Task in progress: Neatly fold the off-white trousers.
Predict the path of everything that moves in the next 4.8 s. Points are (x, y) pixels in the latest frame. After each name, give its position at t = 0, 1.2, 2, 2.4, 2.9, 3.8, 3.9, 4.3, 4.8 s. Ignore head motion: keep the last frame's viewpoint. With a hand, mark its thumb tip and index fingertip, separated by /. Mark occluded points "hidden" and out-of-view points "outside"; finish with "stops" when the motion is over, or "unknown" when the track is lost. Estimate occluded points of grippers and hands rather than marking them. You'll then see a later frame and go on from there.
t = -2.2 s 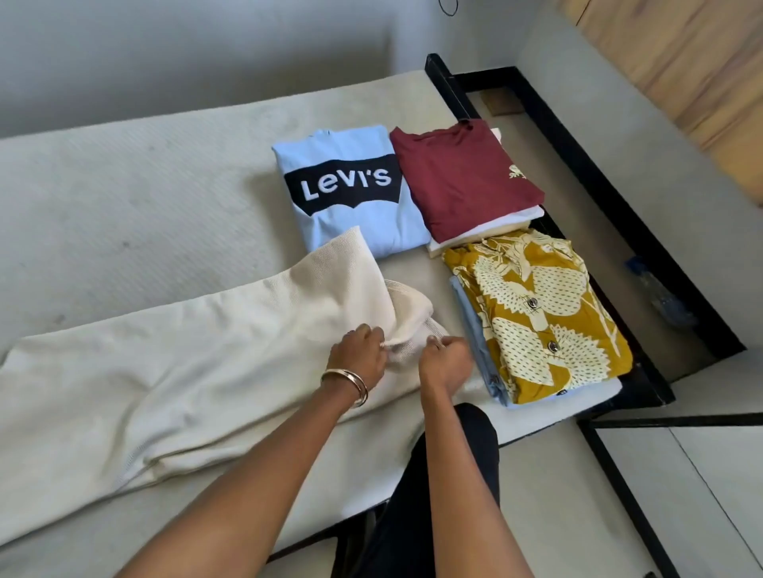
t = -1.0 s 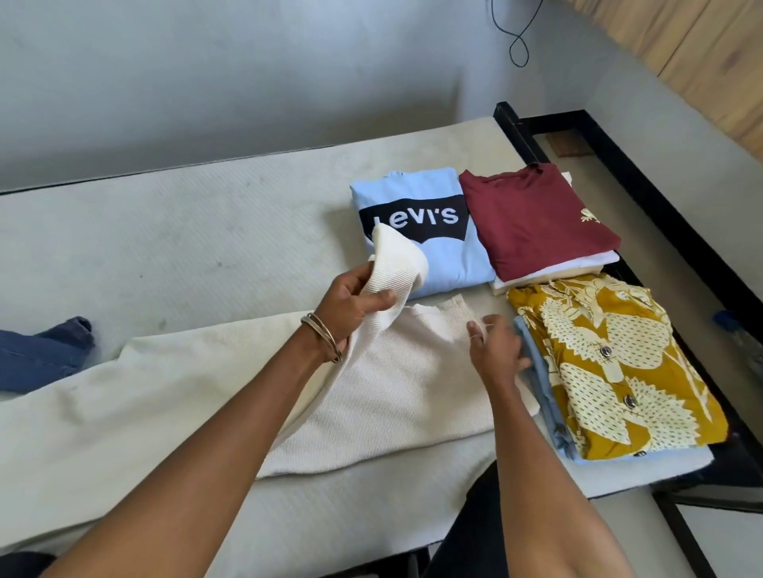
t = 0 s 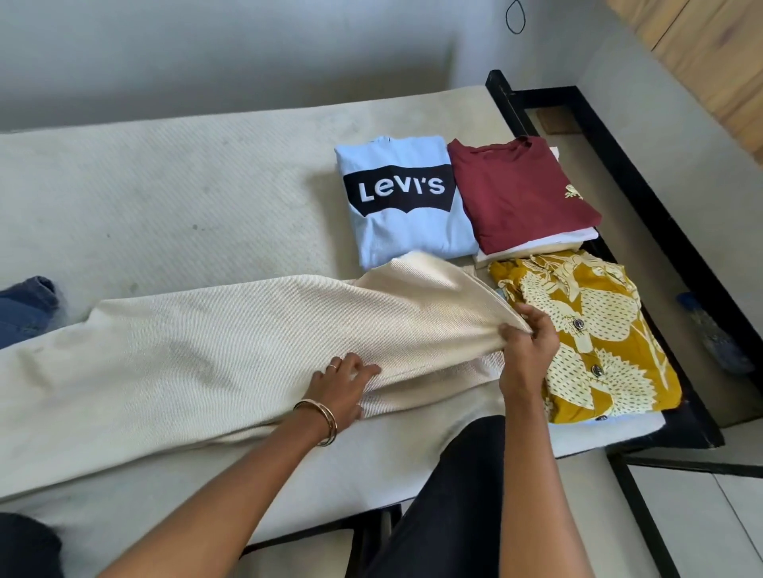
off-white trousers: (221, 358) (219, 367) (202, 361) (186, 373) (200, 369) (200, 371) (197, 372) (227, 369) (243, 350)
left hand: (363, 408)/(376, 365) (358, 402)/(368, 378) (322, 389)/(327, 326) (322, 418)/(333, 349) (352, 406)/(346, 401) (348, 405)/(362, 390) (318, 394)/(331, 382) (29, 449)/(4, 464) outside
right hand: (498, 334)/(506, 314) (500, 335)/(515, 329) (480, 277)/(499, 277) (436, 315)/(479, 307) (470, 265)/(492, 260) (395, 344)/(397, 318) (379, 365)/(376, 332) (295, 353)/(308, 325) (156, 398)/(165, 369)

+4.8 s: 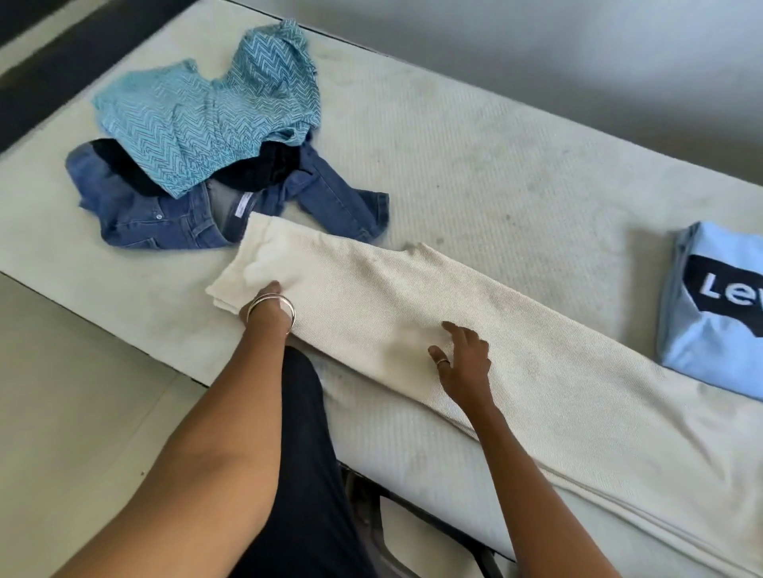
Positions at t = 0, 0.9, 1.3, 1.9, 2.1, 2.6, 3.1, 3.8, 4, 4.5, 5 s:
off-white trousers: (501, 352) (616, 409) (615, 420) (623, 430) (638, 430) (648, 439) (752, 415) outside (682, 276) outside (525, 407)
left hand: (268, 288)/(268, 304) (602, 502)/(624, 469) (506, 400)/(490, 390) (492, 402)/(463, 365) (505, 436)/(493, 405) (457, 368)/(481, 335) (659, 242)/(680, 230) outside outside outside (421, 458)/(432, 449)
right hand: (434, 349)/(445, 328) (705, 460)/(685, 459) (726, 474)/(759, 473) (678, 477)/(729, 482) (544, 390)/(555, 392) (529, 406)/(530, 394) outside outside outside outside (578, 523)/(555, 495)

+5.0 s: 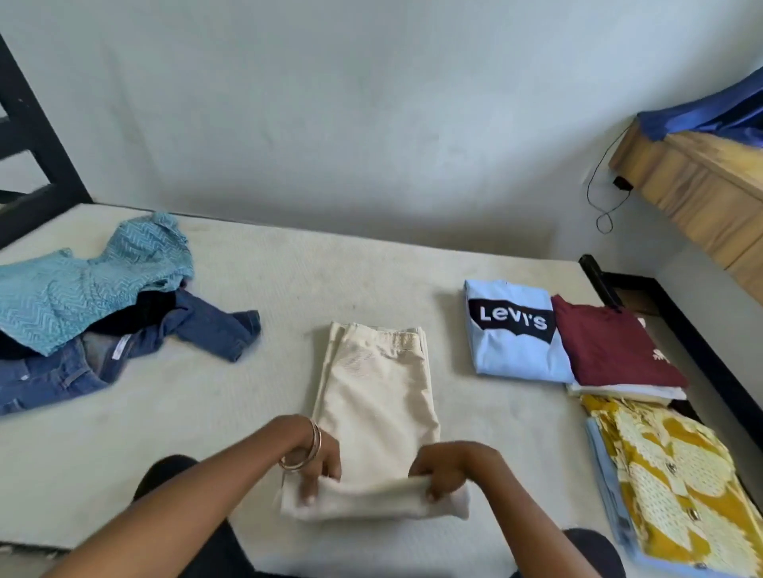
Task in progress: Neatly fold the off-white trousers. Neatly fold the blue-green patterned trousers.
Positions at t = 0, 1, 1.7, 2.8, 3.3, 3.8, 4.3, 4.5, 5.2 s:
off-white trousers: (376, 423) (367, 284) (370, 304) (603, 399) (558, 419) stops
blue-green zigzag patterned trousers: (89, 280) (89, 280) (89, 280) (89, 280) (89, 280) (89, 280) (89, 280) (88, 278) (146, 229)
left hand: (303, 495)/(313, 487) (348, 373)/(314, 365) (336, 378)/(318, 395) (480, 449)/(458, 444) (462, 447)/(455, 442) (221, 359)/(232, 357) (69, 343)/(46, 319) (52, 333)/(48, 326) (190, 174)/(203, 141)
right hand: (433, 496)/(419, 487) (417, 359)/(423, 368) (413, 373)/(420, 401) (583, 455)/(606, 466) (519, 444)/(512, 435) (317, 350)/(305, 347) (182, 332)/(181, 329) (183, 342)/(179, 337) (173, 241)/(220, 220)

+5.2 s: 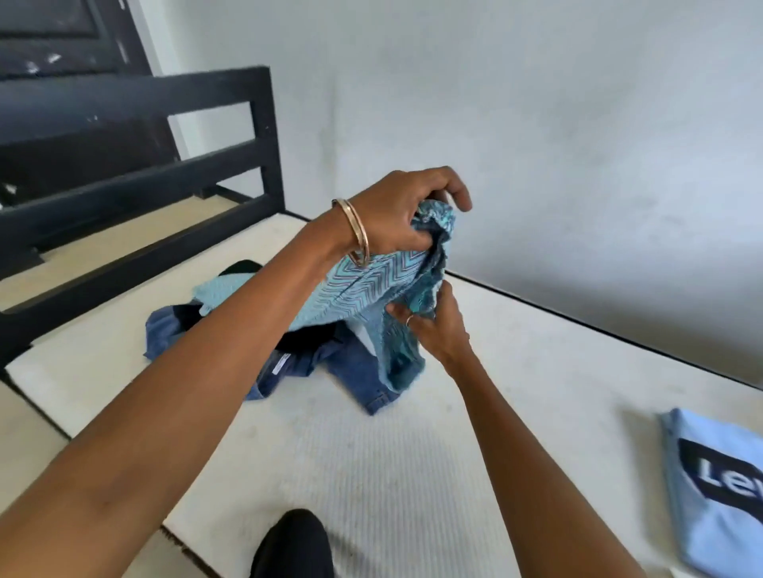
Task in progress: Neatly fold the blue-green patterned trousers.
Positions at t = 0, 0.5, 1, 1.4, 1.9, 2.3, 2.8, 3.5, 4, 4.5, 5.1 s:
blue-green zigzag patterned trousers: (364, 286) (520, 324) (568, 432) (526, 445) (512, 467) (546, 460) (536, 400) (691, 208) (601, 281) (655, 252) (613, 381)
left hand: (434, 244)/(461, 210) (655, 164)/(577, 191) (516, 288)/(507, 291) (480, 323)/(456, 344) (603, 345)/(620, 351) (667, 362)/(656, 304) (740, 306)/(761, 233) outside outside outside (495, 144)/(484, 153)
right hand: (382, 302)/(421, 278) outside outside (704, 372)/(702, 401) (597, 360)/(594, 363) (686, 379)/(652, 343) (656, 347)/(694, 288) outside (633, 350)/(615, 363) outside outside

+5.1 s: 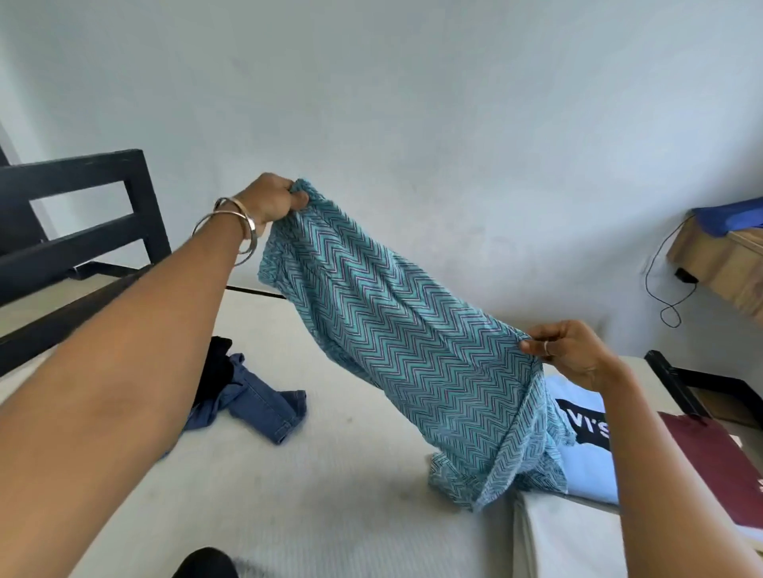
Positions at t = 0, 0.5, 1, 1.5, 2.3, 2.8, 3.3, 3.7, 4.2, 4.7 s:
blue-green zigzag patterned trousers: (429, 352) (426, 359) (414, 373) (348, 475) (346, 483) (345, 483) (330, 486) (346, 483) (360, 489) (369, 499)
left hand: (305, 201)/(302, 208) (294, 249)/(312, 232) (240, 311)/(247, 294) (172, 490)/(185, 500) (169, 507)/(152, 506) (155, 533)/(104, 522) (332, 522)/(341, 512) (358, 558)/(368, 514) (353, 576)/(384, 532) outside/(386, 571)
right hand: (522, 353)/(522, 348) (507, 366)/(503, 356) (467, 378)/(454, 364) (345, 546)/(336, 545) (321, 556)/(333, 535) (323, 561)/(333, 529) (461, 505)/(488, 522) (494, 455)/(497, 447) (555, 477)/(561, 472) (418, 459)/(426, 442)

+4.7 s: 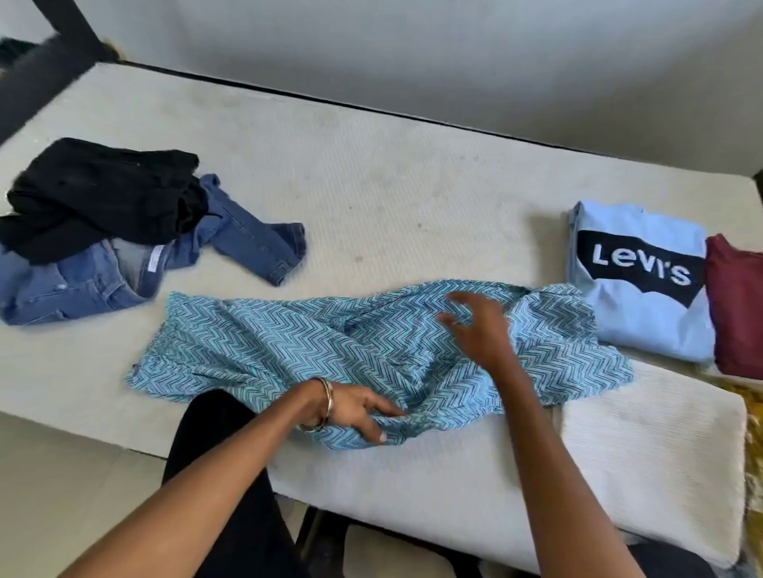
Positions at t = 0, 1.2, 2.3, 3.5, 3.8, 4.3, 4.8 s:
blue-green zigzag patterned trousers: (381, 355) (381, 387) (503, 300) (523, 341) (495, 338) (435, 354) (439, 363)
left hand: (383, 441)/(400, 420) (229, 247)/(223, 254) (262, 93)/outside (491, 194)/(483, 200) (402, 138)/(420, 102) outside outside
right hand: (441, 315)/(452, 293) (242, 324)/(246, 258) (715, 91)/(746, 38) (571, 95)/(607, 41) (564, 139)/(589, 71) (427, 204)/(426, 187) (350, 220)/(463, 129)

